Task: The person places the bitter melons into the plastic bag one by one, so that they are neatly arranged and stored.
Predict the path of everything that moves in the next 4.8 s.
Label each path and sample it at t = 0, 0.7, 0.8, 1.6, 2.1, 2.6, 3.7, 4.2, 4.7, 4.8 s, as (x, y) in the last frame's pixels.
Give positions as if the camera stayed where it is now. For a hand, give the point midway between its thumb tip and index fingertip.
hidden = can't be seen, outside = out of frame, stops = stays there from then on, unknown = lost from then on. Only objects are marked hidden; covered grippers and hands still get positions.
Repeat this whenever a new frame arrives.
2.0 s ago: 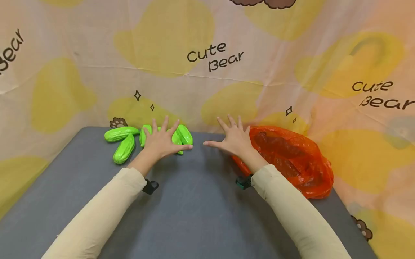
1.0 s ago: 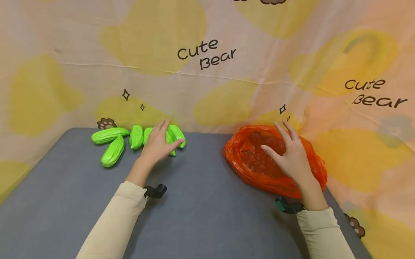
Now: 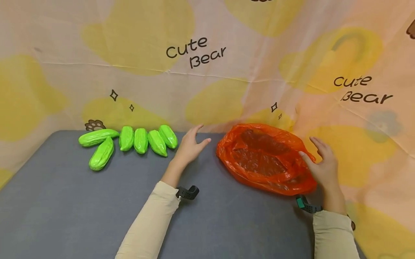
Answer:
red plastic bag: (267, 159) (265, 158) (265, 159) (239, 154) (228, 153) stops
left hand: (205, 132) (225, 143) (223, 143) (197, 139) (186, 140) (185, 140) (185, 140) (185, 140) (182, 134) (178, 132)
right hand: (303, 145) (296, 151) (293, 150) (270, 146) (265, 145) (270, 156) (264, 150) (263, 138) (259, 141) (259, 142)

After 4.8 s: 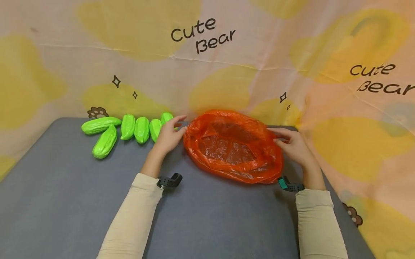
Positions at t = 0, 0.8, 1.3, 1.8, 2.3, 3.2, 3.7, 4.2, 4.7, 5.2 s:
green bitter melon: (167, 121) (167, 121) (167, 121) (175, 126) (178, 126) (180, 122) (184, 116) (185, 113) (193, 117) (198, 120)
left hand: (183, 122) (163, 108) (170, 114) (173, 118) (177, 123) (179, 119) (181, 113) (181, 111) (189, 117) (197, 122)

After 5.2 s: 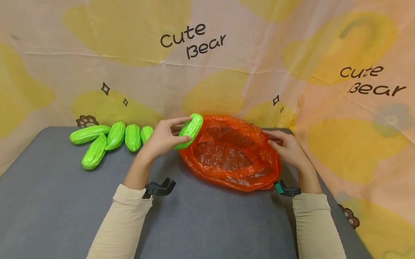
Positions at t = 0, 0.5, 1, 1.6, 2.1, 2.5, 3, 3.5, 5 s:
green bitter melon: (189, 131) (204, 143) (204, 153) (204, 156) (206, 156) (210, 152) (214, 147) stops
left hand: (190, 128) (205, 141) (205, 150) (205, 153) (208, 153) (213, 151) (216, 146) (215, 143) (159, 129)
right hand: (262, 136) (263, 136) (262, 136) (263, 136) (265, 134) (269, 131) (273, 130) (271, 131) (267, 135)

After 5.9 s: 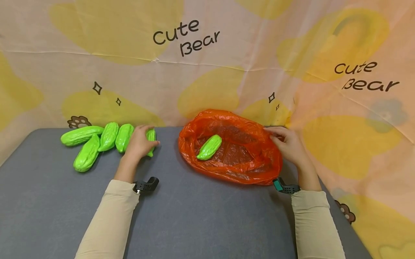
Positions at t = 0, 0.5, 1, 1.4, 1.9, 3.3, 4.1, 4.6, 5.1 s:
green bitter melon: (150, 142) (151, 141) (154, 139) (158, 135) (167, 134) (209, 136) (230, 144) (228, 147) (227, 148)
left hand: (153, 134) (154, 133) (157, 130) (162, 126) (172, 127) (216, 134) (236, 143) (234, 145) (234, 145)

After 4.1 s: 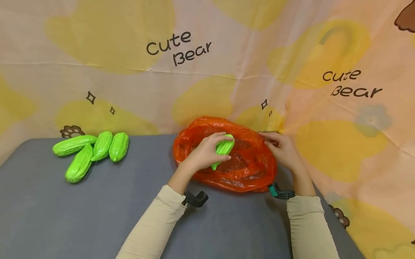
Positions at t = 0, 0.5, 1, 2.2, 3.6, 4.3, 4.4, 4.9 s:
green bitter melon: (223, 150) (222, 153) (221, 154) (220, 156) (220, 159) (221, 158) (220, 157) (218, 156)
left hand: (230, 149) (228, 151) (228, 151) (226, 155) (227, 160) (224, 159) (222, 158) (220, 157)

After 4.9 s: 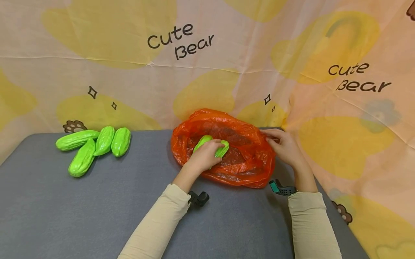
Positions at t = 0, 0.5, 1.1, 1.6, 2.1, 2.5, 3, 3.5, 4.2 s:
left hand: (222, 153) (222, 153) (220, 147) (201, 139) (170, 131) (158, 128) (145, 128) (132, 128) (127, 132)

